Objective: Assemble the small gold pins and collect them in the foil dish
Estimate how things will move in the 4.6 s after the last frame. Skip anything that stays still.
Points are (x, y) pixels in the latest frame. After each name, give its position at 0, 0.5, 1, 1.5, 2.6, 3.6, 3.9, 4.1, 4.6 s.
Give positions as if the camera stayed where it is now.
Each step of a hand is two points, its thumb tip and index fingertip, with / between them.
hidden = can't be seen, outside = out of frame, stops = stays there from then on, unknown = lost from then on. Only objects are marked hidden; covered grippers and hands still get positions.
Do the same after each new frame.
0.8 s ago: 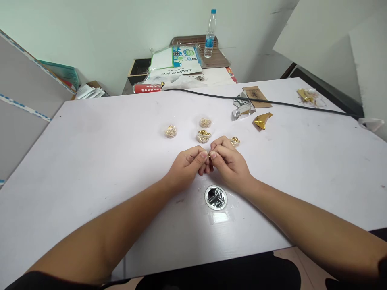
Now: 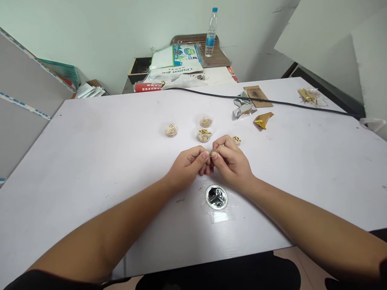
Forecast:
left hand: (211, 151)/(205, 167) (211, 151)/(205, 168) (211, 151)/(205, 167) (212, 152)/(206, 167) (211, 152)/(206, 162) (213, 150)/(202, 160) (210, 153)/(206, 154) (206, 149)/(200, 154) (204, 151)/(206, 151)
right hand: (212, 153)/(213, 166) (213, 152)/(214, 166) (213, 152)/(214, 165) (212, 154)/(213, 167) (210, 151)/(208, 156) (209, 146)/(210, 157) (205, 150)/(208, 160) (205, 150)/(207, 158) (210, 150)/(211, 150)

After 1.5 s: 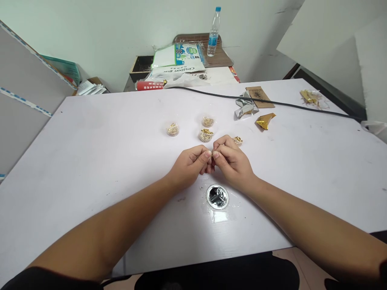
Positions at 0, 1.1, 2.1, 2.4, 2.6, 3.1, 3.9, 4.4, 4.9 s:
left hand: (214, 151)/(208, 166) (213, 151)/(208, 161) (216, 150)/(204, 160) (213, 152)/(208, 153) (209, 148)/(202, 153) (207, 150)/(208, 151) (213, 152)/(209, 163) stops
right hand: (214, 153)/(215, 167) (213, 150)/(210, 155) (212, 146)/(212, 157) (208, 149)/(210, 159) (208, 150)/(209, 158) (213, 150)/(213, 149) (213, 144)/(216, 165) stops

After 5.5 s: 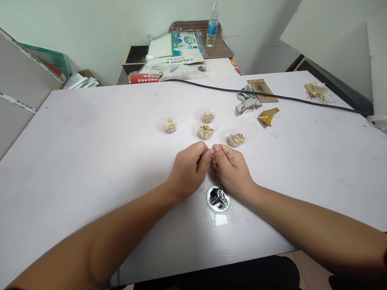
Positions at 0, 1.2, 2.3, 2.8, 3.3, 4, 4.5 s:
left hand: (210, 150)/(202, 164) (212, 151)/(202, 165) (209, 151)/(202, 158) (210, 152)/(204, 158) (215, 157)/(203, 165) (211, 154)/(204, 161) (208, 151)/(203, 154)
right hand: (212, 144)/(217, 164) (211, 144)/(216, 164) (219, 148)/(219, 157) (219, 147)/(219, 148) (216, 146)/(217, 147) (212, 150)/(209, 152) (210, 153)/(212, 155)

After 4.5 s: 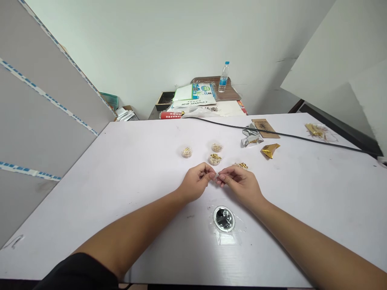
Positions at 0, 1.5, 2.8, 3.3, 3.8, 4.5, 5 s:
left hand: (216, 174)/(213, 176) (211, 176)/(211, 180) (217, 183)/(214, 187) (219, 183)/(215, 188) (216, 179)/(212, 185) (217, 173)/(211, 184) (216, 173)/(212, 182)
right hand: (218, 175)/(220, 177) (218, 177)/(216, 178) (218, 179)/(220, 185) (218, 179)/(221, 185) (217, 179)/(216, 183) (218, 174)/(221, 183) (219, 176)/(221, 181)

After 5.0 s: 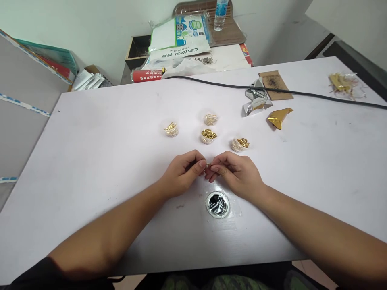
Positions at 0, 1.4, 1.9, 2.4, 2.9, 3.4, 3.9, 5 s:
right hand: (210, 165)/(214, 169) (212, 171)/(211, 173) (213, 170)/(211, 174) (213, 170)/(212, 176) (214, 171)/(212, 176) (210, 171)/(211, 174) (208, 171)/(211, 170) (232, 128)/(230, 130)

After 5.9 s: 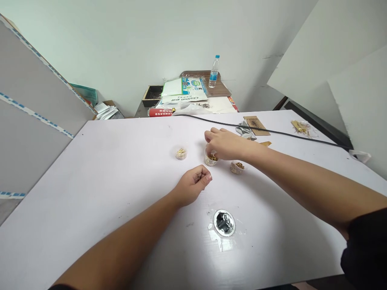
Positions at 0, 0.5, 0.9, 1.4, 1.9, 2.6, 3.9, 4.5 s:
small gold pin part: hidden hidden hidden (215, 153) (213, 178) hidden hidden hidden
right hand: (215, 153)/(209, 158) (219, 154)/(217, 160) (221, 154)/(220, 160) (217, 151)/(219, 155) (212, 176)/(216, 190) (212, 166)/(218, 190) (211, 169)/(222, 191) (210, 170)/(222, 192)

